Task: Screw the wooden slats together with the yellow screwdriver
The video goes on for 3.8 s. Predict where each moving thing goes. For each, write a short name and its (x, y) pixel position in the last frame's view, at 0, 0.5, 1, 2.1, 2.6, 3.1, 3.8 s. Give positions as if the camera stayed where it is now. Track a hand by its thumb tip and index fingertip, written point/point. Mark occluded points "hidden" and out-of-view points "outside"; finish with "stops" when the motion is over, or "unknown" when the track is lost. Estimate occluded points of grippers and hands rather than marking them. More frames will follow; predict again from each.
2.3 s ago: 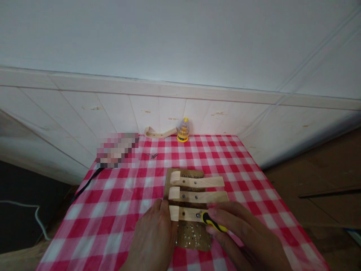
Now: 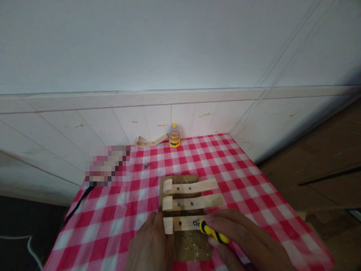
yellow and black screwdriver: hidden (215, 230) (290, 217) (244, 178) (157, 156) (152, 154) (146, 151)

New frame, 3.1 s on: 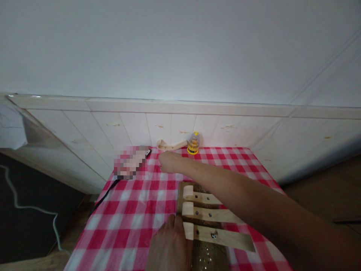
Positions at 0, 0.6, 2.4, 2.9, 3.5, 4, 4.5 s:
yellow and black screwdriver: (175, 159) (169, 155) hidden hidden (232, 214) (210, 218) (206, 217)
small metal screw: hidden hidden hidden hidden (211, 221) (200, 231) hidden

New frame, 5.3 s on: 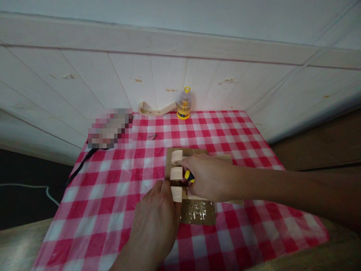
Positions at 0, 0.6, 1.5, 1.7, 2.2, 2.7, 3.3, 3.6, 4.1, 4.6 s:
yellow and black screwdriver: (190, 177) (188, 177) (188, 179) (188, 178) (187, 178) (237, 150) (208, 174) (205, 176) (201, 184) (198, 193)
right hand: (190, 189)/(186, 184) (191, 189)/(186, 184) (189, 192)/(187, 192) (190, 193)/(186, 192) (189, 193)/(185, 191) (211, 154)/(200, 149) (202, 175)/(190, 161) (198, 180)/(184, 166) (193, 187)/(179, 180) (206, 195)/(181, 189)

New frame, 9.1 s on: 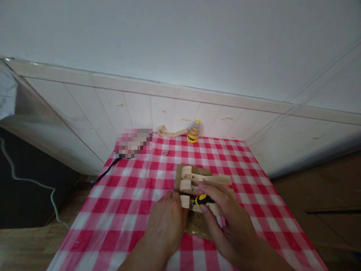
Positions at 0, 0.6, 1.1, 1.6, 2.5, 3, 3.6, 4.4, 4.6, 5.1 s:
right hand: (207, 203)/(197, 187) (204, 205)/(192, 190) (207, 202)/(194, 187) (206, 198)/(198, 185) (209, 202)/(201, 185) (209, 203)/(200, 184) (206, 201)/(198, 187) (211, 205)/(199, 187) (208, 199)/(205, 184) (211, 200)/(202, 187)

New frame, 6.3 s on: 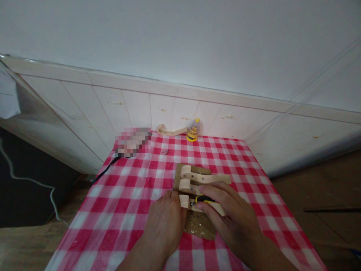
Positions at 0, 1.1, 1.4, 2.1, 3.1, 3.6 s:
yellow and black screwdriver: (203, 199) (206, 198) (203, 199) (203, 200) (221, 198) (259, 170)
left hand: (178, 201)/(179, 203) (179, 201)/(179, 202) (178, 202)/(179, 203) (179, 201)/(179, 202) (180, 198)/(179, 200) (181, 213)/(173, 207)
right hand: (203, 198)/(194, 186) (209, 201)/(199, 185) (205, 198)/(194, 186) (210, 202)/(197, 189) (217, 196)/(220, 188) (269, 152)/(264, 167)

